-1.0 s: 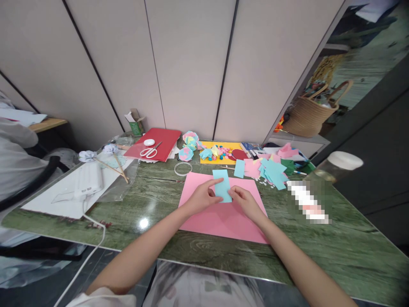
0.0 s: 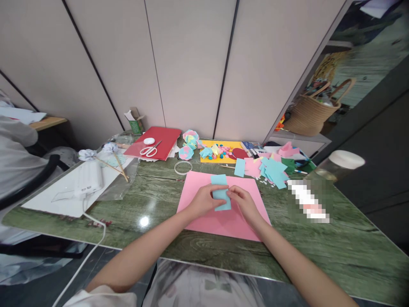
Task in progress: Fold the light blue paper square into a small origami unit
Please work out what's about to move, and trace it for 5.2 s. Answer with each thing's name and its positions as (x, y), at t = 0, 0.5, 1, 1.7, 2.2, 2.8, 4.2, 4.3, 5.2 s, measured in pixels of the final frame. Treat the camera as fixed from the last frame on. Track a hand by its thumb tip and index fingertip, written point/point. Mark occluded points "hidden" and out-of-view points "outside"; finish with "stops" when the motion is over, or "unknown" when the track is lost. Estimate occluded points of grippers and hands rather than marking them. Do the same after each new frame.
light blue paper square: (221, 192) (222, 193) (221, 194) (214, 186) (219, 192) (214, 184) (221, 192) (219, 190) (205, 177)
left hand: (226, 203)/(228, 188) (223, 196)/(229, 186) (218, 190)/(227, 185) (214, 184)/(220, 178) (220, 198)/(225, 185) (219, 193)/(219, 176) (223, 198)/(228, 184) (222, 196)/(227, 183) (207, 179)/(208, 168)
right hand: (228, 193)/(230, 197) (230, 194)/(232, 199) (229, 194)/(232, 200) (229, 192)/(227, 195) (227, 195)/(230, 202) (227, 197)/(230, 203) (230, 197)/(235, 200) (230, 197)/(234, 201) (223, 200)/(224, 200)

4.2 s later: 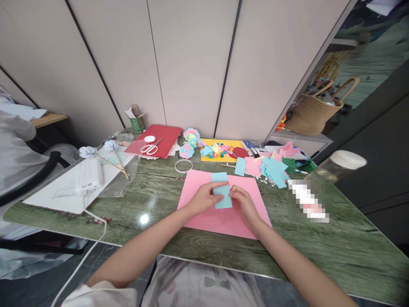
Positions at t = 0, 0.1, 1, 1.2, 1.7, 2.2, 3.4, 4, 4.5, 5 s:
light blue paper square: (222, 190) (220, 188) (206, 175) (207, 176) (208, 176) (209, 177) (219, 191) (216, 195) (215, 195) (221, 183)
left hand: (224, 196)/(228, 183) (223, 194)/(227, 181) (207, 178)/(209, 166) (209, 179)/(210, 168) (209, 180)/(212, 169) (209, 180)/(212, 169) (221, 197)/(228, 188) (219, 190)/(220, 174) (217, 187)/(218, 179) (210, 176)/(208, 172)
right hand: (231, 195)/(235, 199) (230, 196)/(234, 199) (223, 199)/(224, 199) (224, 200)/(224, 199) (226, 198)/(222, 200) (224, 197)/(218, 195) (229, 193)/(228, 196) (226, 197)/(226, 200) (224, 196)/(225, 200) (234, 189)/(233, 191)

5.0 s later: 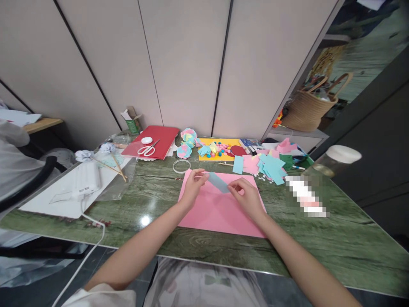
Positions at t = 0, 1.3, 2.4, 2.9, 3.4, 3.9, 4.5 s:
light blue paper square: (219, 182) (223, 186) (223, 189) (222, 191) (220, 195) (220, 199) (218, 199)
left hand: (207, 175)/(205, 171) (219, 188)/(219, 181) (221, 191)/(220, 188) (223, 192)/(221, 192) stops

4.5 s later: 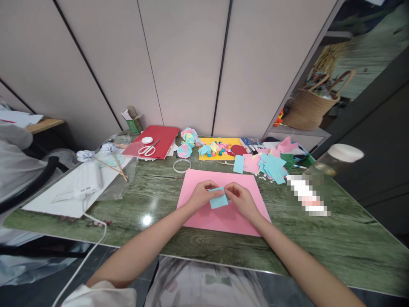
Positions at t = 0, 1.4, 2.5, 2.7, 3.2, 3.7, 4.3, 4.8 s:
light blue paper square: (219, 199) (219, 191) stops
left hand: (223, 193)/(220, 191) (219, 187)/(217, 185) (217, 184)/(219, 185) (216, 184)/(218, 185) (217, 184)/(218, 183) (218, 185)/(219, 185) (219, 186)/(219, 184) (217, 185)/(215, 178)
right hand: (226, 191)/(225, 192) (222, 196)/(224, 179) (229, 189)/(229, 183) (230, 189)/(230, 186) (230, 189)/(230, 188) (229, 191)/(228, 189) (228, 193)/(227, 190) (223, 195)/(223, 180)

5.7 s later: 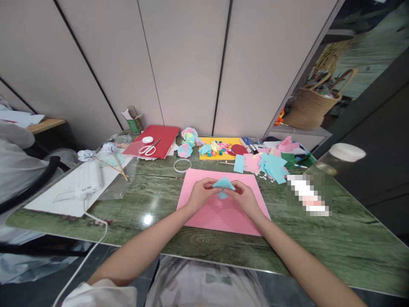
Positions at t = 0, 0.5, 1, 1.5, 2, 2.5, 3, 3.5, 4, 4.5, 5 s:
light blue paper square: (224, 186) (226, 186) (226, 187) (221, 185) (222, 188) (221, 188) (221, 187) (221, 187) (220, 189) (223, 190) (224, 199)
left hand: (221, 191)/(220, 184) (218, 186)/(219, 186) (218, 186)/(219, 188) (215, 183)/(216, 178) (218, 186)/(219, 185) (219, 186)/(219, 182) (218, 185)/(216, 178) (218, 186)/(217, 180) (219, 187)/(217, 180) (221, 189)/(219, 186) (221, 189)/(220, 192)
right hand: (227, 190)/(225, 188) (228, 188)/(227, 187) (229, 188)/(228, 189) (226, 192)/(229, 177) (230, 189)/(229, 187) (229, 190)/(229, 188) (229, 190)/(229, 188) (231, 190)/(229, 190) (230, 190)/(226, 187) (223, 195)/(225, 190) (224, 194)/(224, 193)

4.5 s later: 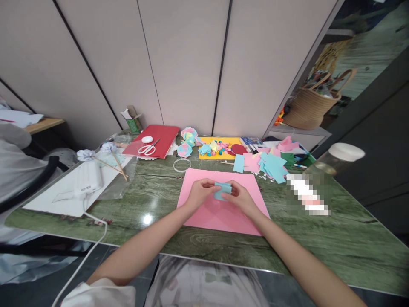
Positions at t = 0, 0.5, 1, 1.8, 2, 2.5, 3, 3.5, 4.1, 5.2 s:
light blue paper square: (222, 190) (224, 199) (222, 204) (223, 202) (223, 201) (218, 191) (219, 190) (225, 195) (229, 203) (229, 202)
left hand: (220, 188)/(219, 186) (221, 189)/(220, 192) (222, 192)/(220, 196) (222, 190)/(219, 195) (222, 189)/(218, 195) (215, 181)/(211, 188) (217, 185)/(212, 192) (220, 187)/(217, 193) (223, 193)/(221, 197) (221, 192)/(221, 196)
right hand: (223, 195)/(224, 189) (224, 194)/(224, 193) (223, 196)/(224, 199) (223, 197)/(226, 202) (223, 198)/(225, 201) (223, 198)/(227, 203) (225, 195)/(227, 201) (226, 193)/(225, 194) (224, 196)/(224, 200) (225, 195)/(224, 197)

